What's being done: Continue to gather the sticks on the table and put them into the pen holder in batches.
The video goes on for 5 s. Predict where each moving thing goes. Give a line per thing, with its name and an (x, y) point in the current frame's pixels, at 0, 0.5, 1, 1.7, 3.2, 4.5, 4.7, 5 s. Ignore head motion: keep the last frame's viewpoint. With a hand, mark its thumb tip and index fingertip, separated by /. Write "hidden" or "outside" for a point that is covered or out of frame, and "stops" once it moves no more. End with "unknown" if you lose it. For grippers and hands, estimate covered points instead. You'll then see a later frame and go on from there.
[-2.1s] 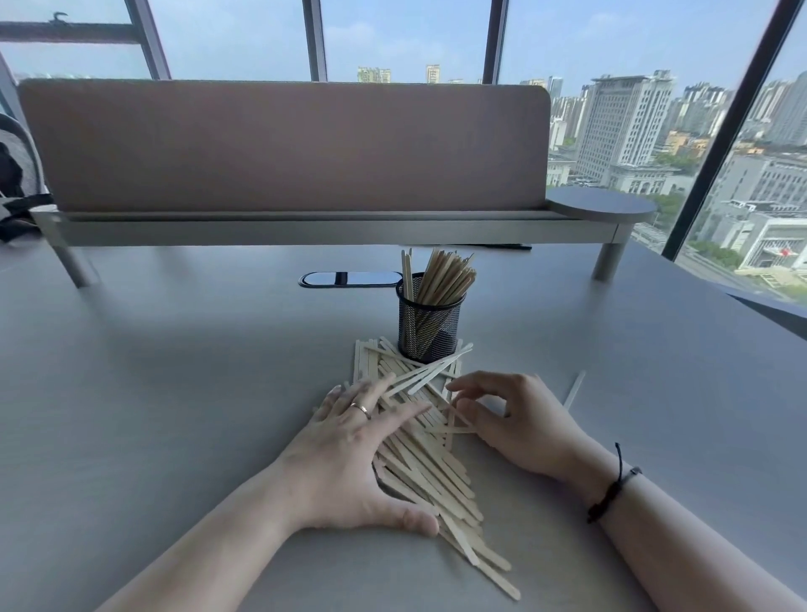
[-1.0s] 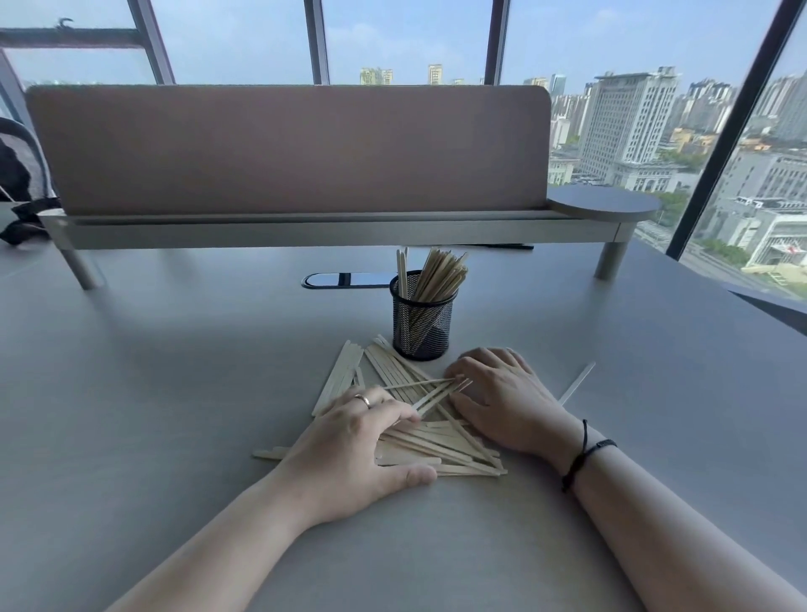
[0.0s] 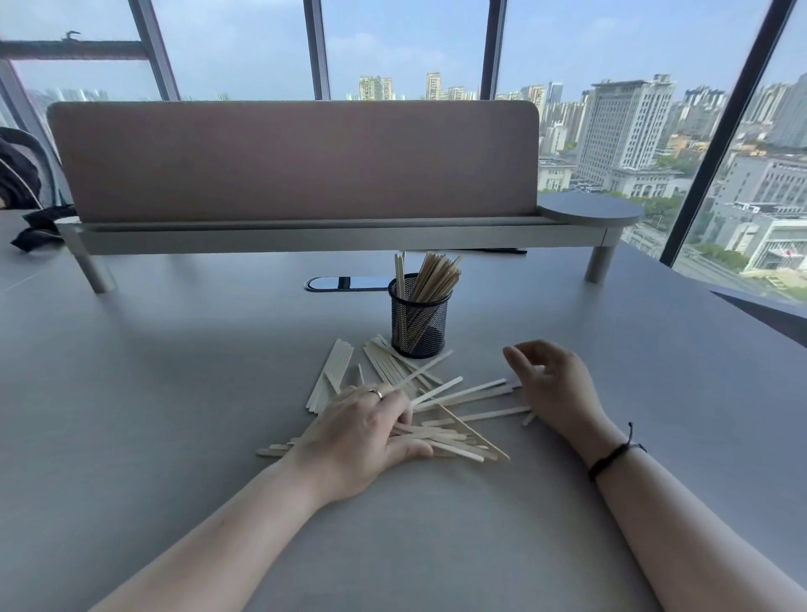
bundle of wooden sticks: (397, 425) (390, 421) (390, 418) (297, 360) (339, 384) (281, 378) (295, 384) (310, 384)
bundle of wooden sticks: hidden hidden hidden (413, 425) (420, 432) (432, 419) stops
left hand: (434, 443)/(401, 423) (438, 432)/(398, 417) (417, 415)/(379, 423) (317, 328)/(318, 397) (373, 359)/(339, 398) (288, 326)/(294, 381) (306, 333)/(309, 387) (332, 341)/(319, 398)
right hand: (505, 350)/(507, 361) (478, 377)/(482, 372) (475, 375)/(479, 365) (414, 455)/(422, 367) (377, 469)/(396, 384) (371, 439)/(421, 416) (370, 438)/(420, 414) (372, 442)/(425, 419)

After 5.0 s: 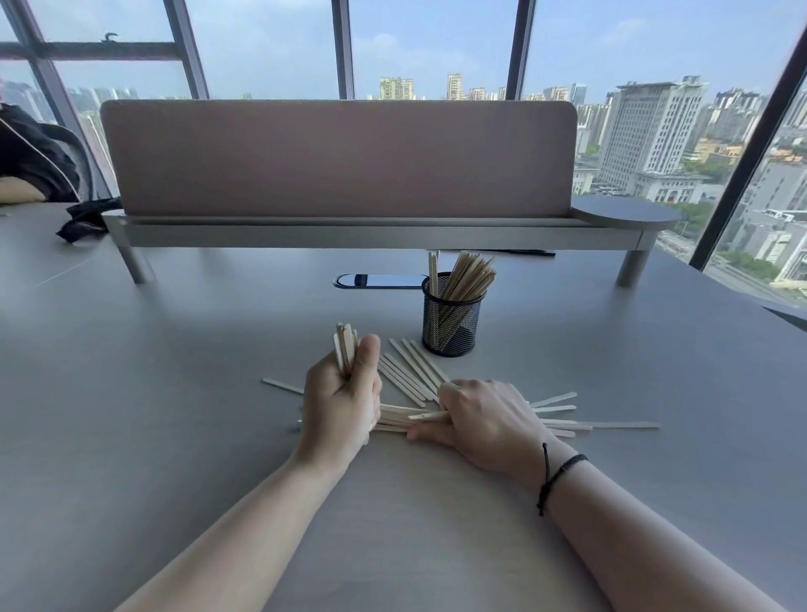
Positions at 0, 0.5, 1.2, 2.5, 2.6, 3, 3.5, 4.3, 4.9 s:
bundle of wooden sticks: (467, 419) (466, 416) (458, 388) (424, 390) (422, 391) (418, 396) (438, 392) (472, 236) (437, 291)
left hand: (374, 335)/(357, 391) (358, 332)/(355, 387) (356, 331)/(345, 384) (369, 331)/(367, 382) (369, 334)/(367, 382) (373, 340)/(390, 339) (374, 334)/(399, 345) (395, 348)/(364, 402) (393, 337)/(361, 392)
right hand: (406, 436)/(457, 416) (410, 425)/(452, 419) (423, 383)/(450, 377) (383, 347)/(411, 378) (380, 352)/(406, 383) (380, 369)/(391, 388) (398, 344)/(395, 383) (459, 169)/(476, 213) (436, 266)/(432, 282)

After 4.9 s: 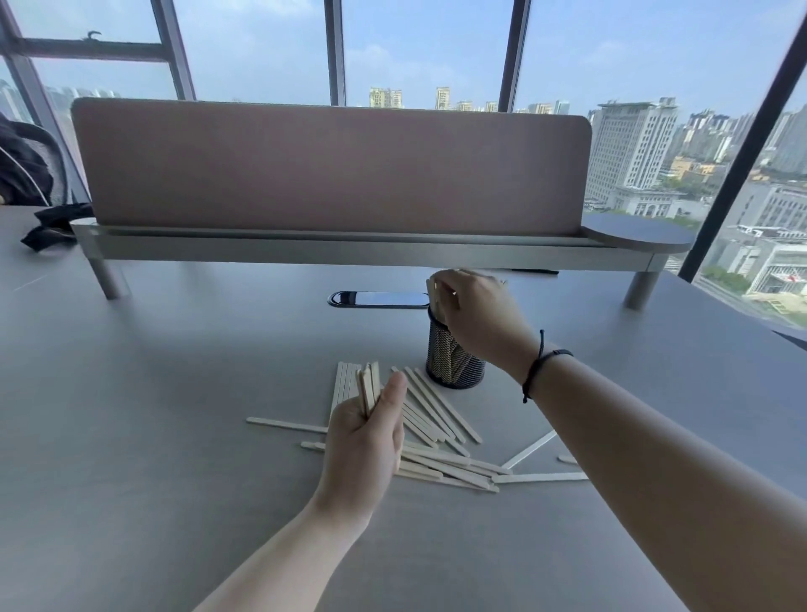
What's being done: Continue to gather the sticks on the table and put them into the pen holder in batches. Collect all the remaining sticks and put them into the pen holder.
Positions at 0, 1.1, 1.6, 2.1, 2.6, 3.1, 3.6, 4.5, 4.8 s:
bundle of wooden sticks: (371, 410) (445, 252) (467, 304) (465, 305) hidden hidden hidden hidden hidden
bundle of wooden sticks: (419, 413) (419, 413) (419, 413) (419, 413) (419, 413) (403, 420) (419, 420) (404, 451) (394, 442)
left hand: (408, 377)/(372, 444) (456, 205)/(473, 261) (494, 263)/(453, 218) (457, 291)/(472, 267) (371, 364)/(346, 347) (421, 470)/(386, 375) (434, 479)/(405, 389) (447, 502)/(423, 406) (433, 482)/(409, 410)
right hand: (450, 290)/(446, 308) (430, 475)/(424, 422) (434, 469)/(426, 419) (431, 469)/(424, 424) (440, 466)/(437, 409) (433, 465)/(439, 411) (439, 463)/(441, 402) (448, 457)/(434, 420) (518, 402)/(537, 369)

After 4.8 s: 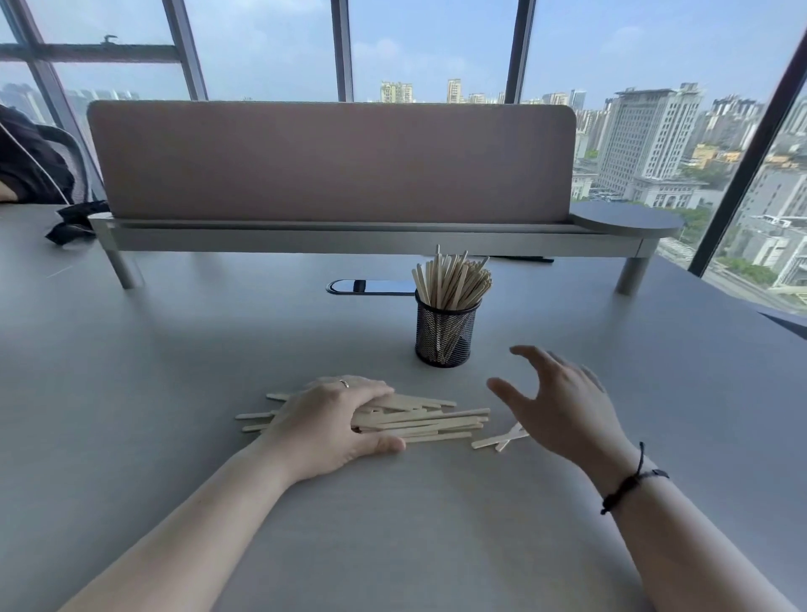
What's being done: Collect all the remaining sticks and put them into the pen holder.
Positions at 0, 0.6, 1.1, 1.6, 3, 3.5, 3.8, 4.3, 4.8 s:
bundle of wooden sticks: (378, 414) (414, 437) (420, 436) (413, 424) (421, 420) (420, 415) (415, 418) (397, 389) (378, 350)
left hand: (407, 444)/(393, 385) (425, 475)/(419, 393) (440, 474)/(424, 385) (410, 465)/(389, 377) (435, 430)/(423, 399) (422, 411)/(416, 400) (409, 409)/(409, 405) (394, 390)/(388, 391) (376, 347)/(373, 385)
right hand: (491, 376)/(513, 348) (464, 412)/(464, 385) (443, 393)/(456, 372) (444, 495)/(446, 381) (430, 463)/(445, 373) (432, 463)/(453, 358) (434, 463)/(464, 343) (441, 448)/(483, 329) (423, 478)/(425, 386)

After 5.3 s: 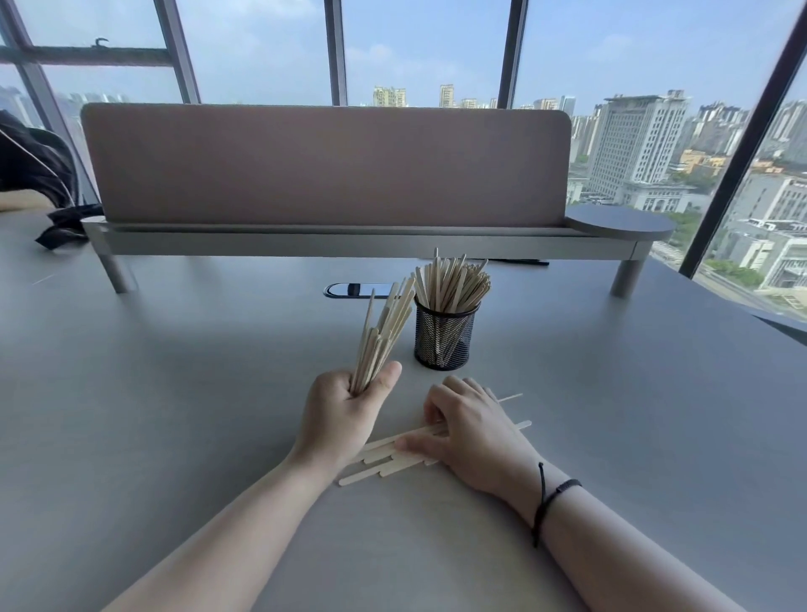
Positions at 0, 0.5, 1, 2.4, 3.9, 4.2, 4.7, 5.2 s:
bundle of wooden sticks: (371, 360) (334, 350) (361, 345) (355, 372) stops
small bundle of wooden sticks: (429, 445) (431, 443) (420, 448) (435, 434) (448, 434) (452, 434) (457, 438) (472, 408)
left hand: (399, 366)/(348, 410) (364, 344)/(341, 401) (387, 335)/(372, 390) (383, 347)/(352, 391) (382, 350)/(345, 390) (383, 349)/(346, 390) (381, 348)/(345, 391) (381, 343)/(355, 394)
right hand: (396, 444)/(434, 424) (480, 388)/(492, 375) (393, 487)/(396, 420) (415, 436)/(427, 424) (430, 435)/(423, 432) (436, 436)/(426, 435) (436, 443)/(427, 433) (421, 388)/(477, 419)

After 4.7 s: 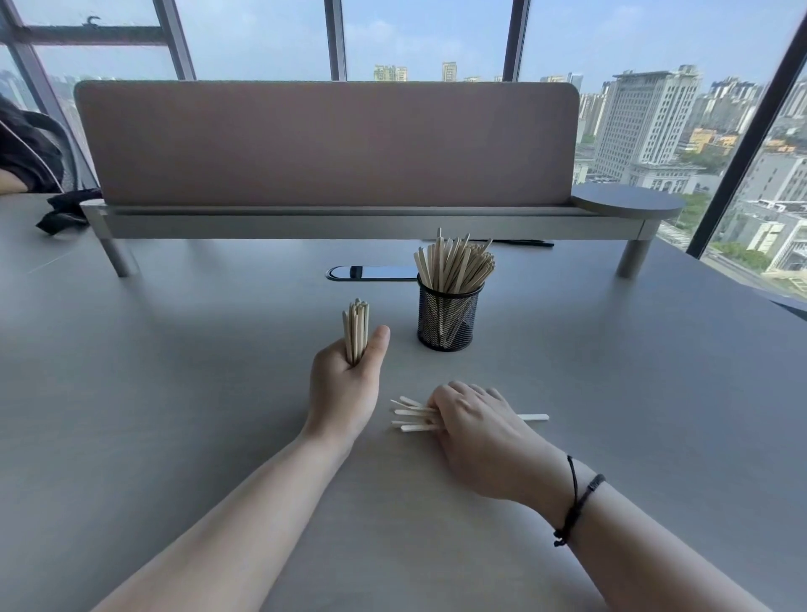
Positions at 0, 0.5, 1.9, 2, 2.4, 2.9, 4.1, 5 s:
black mesh pen holder: (446, 314) (446, 314) (446, 314) (446, 314) (446, 314) (446, 314) (421, 386) (421, 390)
bundle of wooden sticks: (356, 352) (356, 352) (385, 375) (386, 373) (432, 217) (443, 264) hidden hidden
small bundle of wooden sticks: (460, 418) (475, 387) (444, 382) (450, 382) (496, 367) (500, 359) (418, 307) (414, 343)
left hand: (385, 328)/(348, 371) (385, 323)/(358, 374) (420, 364)/(430, 394) (421, 340)/(418, 397) (442, 164)/(454, 220) (479, 255)/(420, 234) (452, 379)/(411, 333) (455, 380)/(411, 336)
right hand: (440, 422)/(430, 412) (424, 368)/(481, 397) (397, 357)/(409, 397) (410, 350)/(432, 397) (493, 310)/(500, 374) (498, 302)/(500, 364) (389, 258)/(408, 241) (366, 286)/(392, 319)

